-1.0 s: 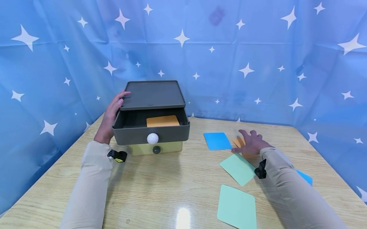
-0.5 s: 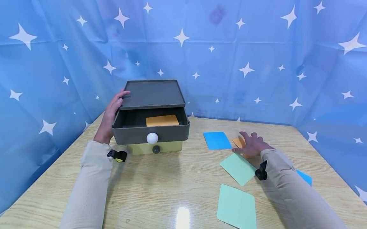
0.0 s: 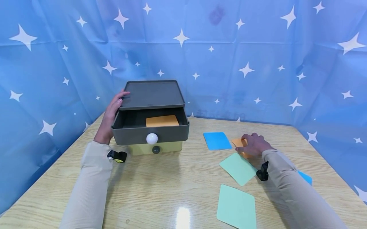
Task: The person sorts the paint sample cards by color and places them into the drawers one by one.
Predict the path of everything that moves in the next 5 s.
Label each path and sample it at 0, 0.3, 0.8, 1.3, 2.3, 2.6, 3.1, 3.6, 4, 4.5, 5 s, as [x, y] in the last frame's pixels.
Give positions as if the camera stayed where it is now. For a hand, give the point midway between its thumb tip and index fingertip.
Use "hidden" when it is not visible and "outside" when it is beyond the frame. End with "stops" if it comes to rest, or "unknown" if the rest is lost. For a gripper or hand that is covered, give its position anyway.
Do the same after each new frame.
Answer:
orange paint sample card: [244, 147] [244, 147] [245, 147] [243, 145] [235, 138] [231, 134] [228, 129] [225, 125] [222, 123] [217, 121] [213, 118]
right hand: [244, 145] [245, 145] [246, 145] [244, 143] [234, 137] [231, 134] [228, 128] [225, 124] [222, 123] [217, 121] [213, 119]

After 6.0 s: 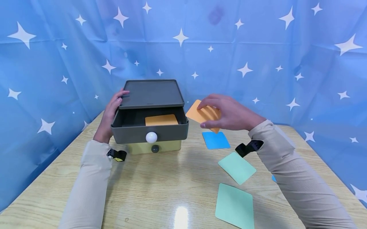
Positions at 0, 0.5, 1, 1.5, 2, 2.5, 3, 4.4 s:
orange paint sample card: [205, 116] [201, 117] [195, 118] [189, 119] [182, 121] [173, 120] [166, 122] [163, 120]
right hand: [204, 118] [199, 121] [194, 123] [188, 125] [181, 126] [172, 126] [165, 128] [159, 129]

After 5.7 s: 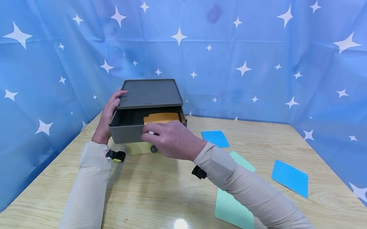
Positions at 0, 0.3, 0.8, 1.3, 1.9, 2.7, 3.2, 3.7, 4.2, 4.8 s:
dark gray drawer with white knob: [149, 128] [149, 125] [150, 119] [150, 116] stops
white drawer with green knob: hidden [146, 136] [146, 136] [146, 136] [146, 136] [152, 131] [152, 132] [152, 135] [152, 139] [152, 143]
right hand: [152, 138] [153, 133] [155, 123] [155, 118] [154, 118] [157, 138] [157, 137] [159, 139] [161, 147] [163, 151]

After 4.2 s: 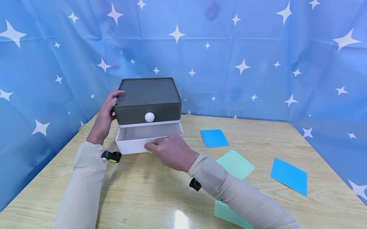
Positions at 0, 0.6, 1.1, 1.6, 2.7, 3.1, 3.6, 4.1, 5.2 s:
light green paint sample card: [236, 165] [236, 165] [236, 165] [236, 165] [236, 165] [236, 165] [229, 165] [231, 166] [228, 162]
right hand: [160, 147] [161, 151] [159, 155] [158, 158] [210, 158] [222, 158] [231, 163] [231, 166] [229, 162]

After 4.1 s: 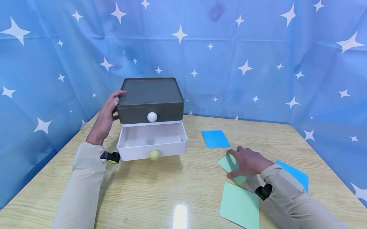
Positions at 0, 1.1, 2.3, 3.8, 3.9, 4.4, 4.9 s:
light green paint sample card: [235, 168] [231, 163] [221, 143] [175, 140] [172, 141] [167, 139] [166, 135]
right hand: [232, 167] [230, 163] [221, 147] [177, 148] [175, 148] [169, 144] [171, 144]

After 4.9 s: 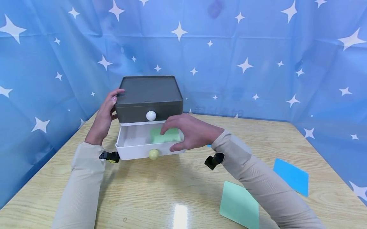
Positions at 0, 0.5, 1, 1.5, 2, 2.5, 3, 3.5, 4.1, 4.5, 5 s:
light green paint sample card: [239, 204] [239, 204] [239, 204] [239, 204] [239, 204] [238, 204] [238, 204] [238, 203] [232, 195] [229, 190] [221, 181]
right hand: [170, 143] [180, 147] [201, 154] [221, 177] [228, 201] [226, 206] [227, 209] [227, 208] [223, 198] [223, 196] [215, 186]

